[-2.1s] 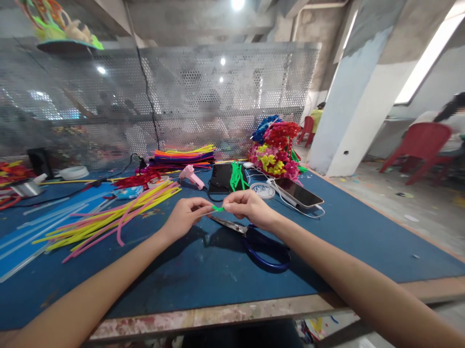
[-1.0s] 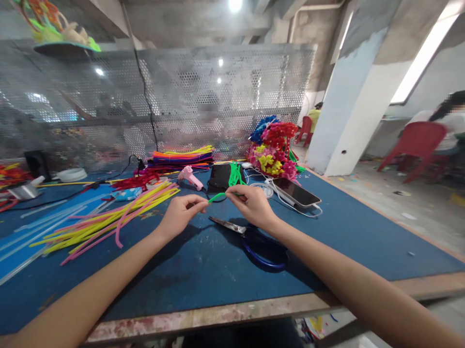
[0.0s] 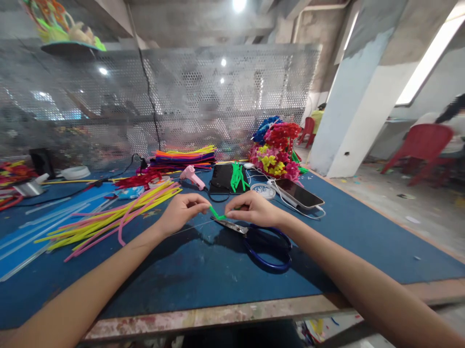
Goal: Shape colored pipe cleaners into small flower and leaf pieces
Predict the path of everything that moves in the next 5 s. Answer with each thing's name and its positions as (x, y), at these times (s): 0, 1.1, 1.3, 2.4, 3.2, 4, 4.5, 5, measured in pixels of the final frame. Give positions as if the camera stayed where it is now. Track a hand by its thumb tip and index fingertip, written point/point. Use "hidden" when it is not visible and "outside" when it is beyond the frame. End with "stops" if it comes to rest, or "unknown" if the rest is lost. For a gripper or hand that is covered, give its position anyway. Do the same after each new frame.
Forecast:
green pipe cleaner on thin wire stem: (217, 215) (221, 217) (222, 218) (217, 225) (224, 224) (223, 212) stops
smartphone: (299, 192) (299, 192) (299, 192) (299, 192) (284, 192) (293, 189) stops
left hand: (210, 205)/(210, 210) (218, 215)/(219, 218) (218, 219)/(219, 219) (212, 218)/(213, 221) (214, 221)/(215, 225) (273, 180)/(264, 184) (275, 184)/(274, 177) (274, 180)/(276, 174)
right hand: (227, 216)/(225, 218) (228, 214)/(229, 216) (224, 219)/(225, 220) (223, 229)/(221, 232) (275, 192)/(293, 169) (288, 195)/(296, 179) (293, 192)/(299, 176) (293, 194)/(296, 178)

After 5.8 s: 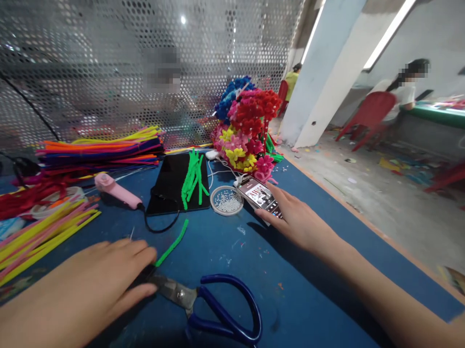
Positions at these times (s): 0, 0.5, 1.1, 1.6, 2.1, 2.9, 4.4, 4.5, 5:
green pipe cleaner on thin wire stem: (160, 261) (160, 261) (160, 261) (126, 250) (107, 259) (94, 326) (114, 292) (109, 283) (100, 310)
smartphone: (262, 198) (259, 199) (270, 208) stops
right hand: (258, 209)/(263, 184) (244, 226)/(243, 196) (214, 257)/(195, 248) (137, 265)/(142, 257) (125, 286)/(127, 280) (95, 340)/(115, 314) (105, 333)/(118, 308) (105, 331)/(118, 306) (113, 316)/(126, 297)

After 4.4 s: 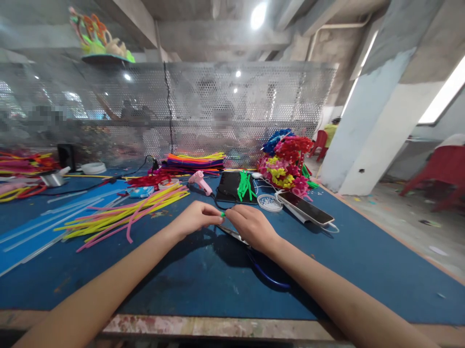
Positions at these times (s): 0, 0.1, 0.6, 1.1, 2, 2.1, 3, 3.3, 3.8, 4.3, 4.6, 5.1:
green pipe cleaner on thin wire stem: (222, 215) (222, 209) (216, 220) (220, 209) (220, 213) (220, 209) (219, 209) (215, 211) (211, 208) (219, 239) (220, 234) (246, 201)
left hand: (224, 220)/(222, 222) (224, 216)/(223, 217) (223, 216)/(219, 215) (223, 219)/(221, 221) (223, 217)/(215, 224) (224, 218)/(223, 219) (212, 213)/(221, 198) (218, 208)/(220, 217) (225, 215)/(221, 229) (229, 225)/(236, 206) (230, 238)/(240, 211) (227, 247)/(239, 215)
right hand: (229, 218)/(227, 218) (229, 218)/(227, 218) (229, 217)/(228, 218) (230, 218)/(227, 218) (229, 219)/(227, 219) (230, 219)/(227, 218) (233, 212)/(230, 213) (231, 215)/(229, 217) (225, 222)/(227, 224) (236, 206)/(234, 209) (238, 203)/(239, 207) (243, 199)/(246, 203)

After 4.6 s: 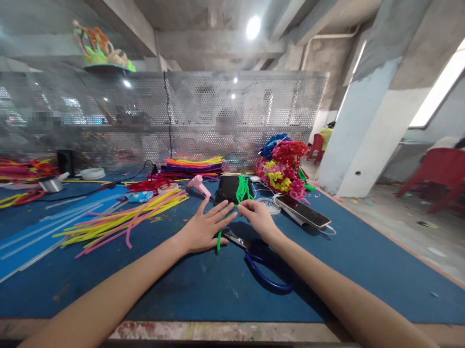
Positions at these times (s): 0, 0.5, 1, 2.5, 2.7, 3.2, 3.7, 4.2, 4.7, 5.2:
green pipe cleaner on thin wire stem: (219, 238) (244, 204) (232, 198) (217, 192) (221, 201) (231, 207) (229, 208) (227, 212) stops
left hand: (229, 241)/(238, 214) (226, 250)/(238, 219) (229, 217)/(228, 212) (222, 212)/(206, 204) (225, 213)/(213, 204) (233, 223)/(229, 216) (224, 217)/(220, 229) stops
right hand: (237, 206)/(237, 211) (241, 202)/(244, 206) (236, 206)/(240, 207) (243, 201)/(240, 207) (239, 203)/(237, 208) (237, 202)/(236, 195) (241, 206)/(237, 200) (235, 215)/(228, 211) (236, 218)/(232, 219) (233, 208)/(239, 216)

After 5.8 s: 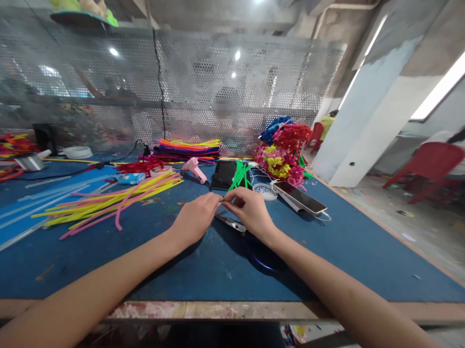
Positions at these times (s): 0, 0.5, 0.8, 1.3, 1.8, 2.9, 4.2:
green pipe cleaner on thin wire stem: (227, 197) (236, 192) (224, 192) (225, 202) (229, 209) (226, 205) (222, 204)
right hand: (224, 202)/(226, 202) (226, 200)/(220, 198) (227, 199)/(227, 186) (231, 206)/(222, 205) stops

